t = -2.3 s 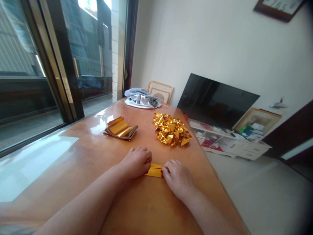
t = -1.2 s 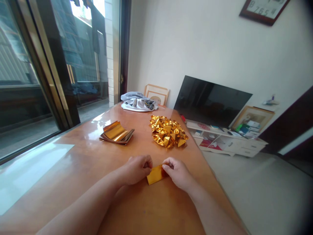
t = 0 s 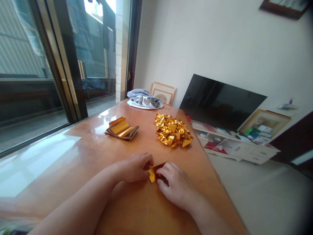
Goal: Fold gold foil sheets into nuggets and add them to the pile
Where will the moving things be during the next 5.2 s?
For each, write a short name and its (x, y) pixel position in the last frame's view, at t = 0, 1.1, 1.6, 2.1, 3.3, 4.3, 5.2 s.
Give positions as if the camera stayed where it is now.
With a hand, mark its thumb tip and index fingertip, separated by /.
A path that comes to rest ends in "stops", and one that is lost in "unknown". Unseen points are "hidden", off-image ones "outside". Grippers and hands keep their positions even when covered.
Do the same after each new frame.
folded gold foil sheet: (155, 173) (154, 173) (154, 171) (154, 171) (155, 169) (155, 169) (161, 169)
left hand: (147, 175)/(151, 169) (146, 172)/(150, 169) (145, 173)/(150, 169) (145, 172)/(150, 169) (150, 170)/(151, 169) (154, 168)/(151, 169) (152, 171)/(151, 168)
right hand: (162, 180)/(157, 176) (157, 184)/(157, 181) (157, 178)/(156, 179) (159, 172)/(159, 177) (160, 169)/(161, 173) (161, 169)/(162, 173) (160, 184)/(157, 180)

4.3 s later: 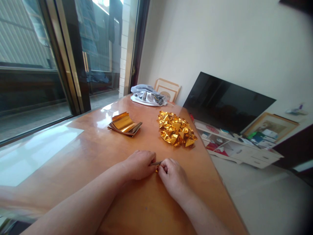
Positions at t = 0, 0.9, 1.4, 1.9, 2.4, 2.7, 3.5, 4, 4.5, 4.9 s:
folded gold foil sheet: (157, 166) (163, 167) (165, 168) (165, 167) (165, 167) (165, 168) (165, 167) (163, 169) (163, 172) (168, 172)
left hand: (156, 166)/(153, 166) (155, 169)/(153, 166) (155, 169)/(153, 166) (156, 169)/(153, 165) (153, 170)/(152, 165) (152, 168)/(153, 165) (151, 166)/(153, 163) (156, 166)/(153, 167) (156, 164)/(156, 163) (158, 165)/(161, 166)
right hand: (163, 167)/(164, 172) (162, 183)/(159, 178) (170, 185)/(170, 188) (166, 186)/(163, 182) (167, 186)/(164, 182) (167, 185)/(165, 182) (167, 185)/(165, 182) (171, 170)/(170, 167) (171, 170)/(167, 160) (172, 167)/(171, 158)

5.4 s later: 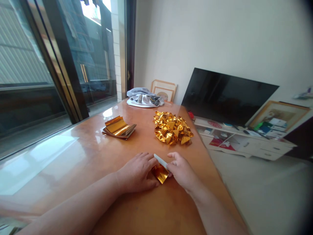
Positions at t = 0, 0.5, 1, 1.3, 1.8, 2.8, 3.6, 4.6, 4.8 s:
left hand: (157, 184)/(158, 171) (160, 179)/(156, 174) (160, 179)/(155, 176) (158, 176)/(154, 176) (153, 170)/(153, 173) (157, 178)/(155, 175) (160, 171)/(156, 174) stops
right hand: (167, 165)/(167, 156) (169, 164)/(167, 162) (168, 182)/(166, 177) (166, 179)/(166, 180) (167, 177)/(165, 178) (172, 182)/(169, 178) (173, 179)/(169, 177) (171, 176)/(170, 178) (171, 175)/(170, 178)

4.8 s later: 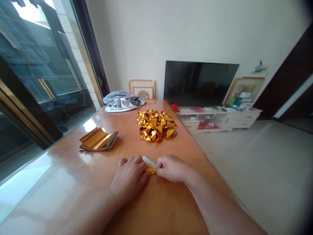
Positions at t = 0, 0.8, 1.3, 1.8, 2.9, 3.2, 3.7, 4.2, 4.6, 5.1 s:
left hand: (149, 171)/(146, 175) (147, 171)/(144, 174) (147, 171)/(149, 170) (144, 171)/(149, 172) (140, 173)/(150, 174) (140, 175)/(150, 174) (141, 176)/(152, 173) (145, 176)/(151, 174) stops
right hand: (161, 173)/(161, 175) (161, 172)/(161, 174) (161, 171)/(160, 172) (164, 171)/(160, 172) (155, 175)/(159, 176) (153, 175)/(158, 176) (148, 177)/(154, 176) (151, 178)/(156, 176) (157, 177)/(162, 173) (161, 175)/(166, 172)

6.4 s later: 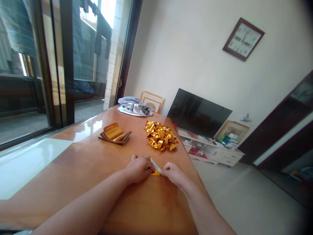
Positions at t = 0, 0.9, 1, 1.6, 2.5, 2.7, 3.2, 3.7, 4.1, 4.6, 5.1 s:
folded gold foil sheet: (155, 170) (156, 169) (155, 169) (157, 159) (153, 152) (153, 151) (151, 151) (151, 150) (149, 152) (150, 153) (149, 155)
left hand: (151, 171)/(154, 173) (149, 170)/(151, 164) (149, 170)/(151, 163) (152, 152)/(150, 153) (154, 153)/(152, 156) (156, 156)/(153, 158) (154, 154)/(150, 156) (153, 153)/(150, 155) (152, 154)/(150, 154) (154, 155)/(152, 156) (152, 152)/(150, 156)
right hand: (162, 173)/(165, 174) (158, 170)/(160, 168) (158, 169)/(160, 169) (161, 160)/(163, 162) (155, 155)/(156, 157) (155, 156)/(156, 156) (156, 156)/(154, 155) (156, 154)/(158, 157) (155, 157)/(154, 157) (156, 154)/(154, 158) (154, 156)/(154, 161)

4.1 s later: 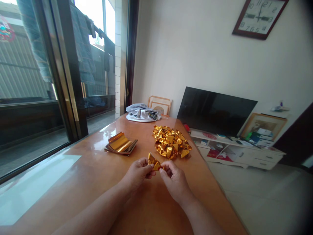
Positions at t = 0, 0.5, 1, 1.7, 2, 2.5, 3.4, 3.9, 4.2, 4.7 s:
folded gold foil sheet: (154, 163) (156, 165) (154, 168) (154, 173) (154, 177) (144, 213) outside hidden hidden hidden
left hand: (157, 166)/(155, 166) (160, 168)/(158, 169) (157, 164)/(156, 169) (155, 162)/(153, 168) (155, 165)/(151, 169) (143, 199)/(140, 201) outside unknown
right hand: (162, 170)/(161, 170) (162, 166)/(161, 170) (160, 169)/(161, 174) (158, 170)/(159, 176) (158, 174)/(158, 180) (151, 211)/(153, 215) outside unknown

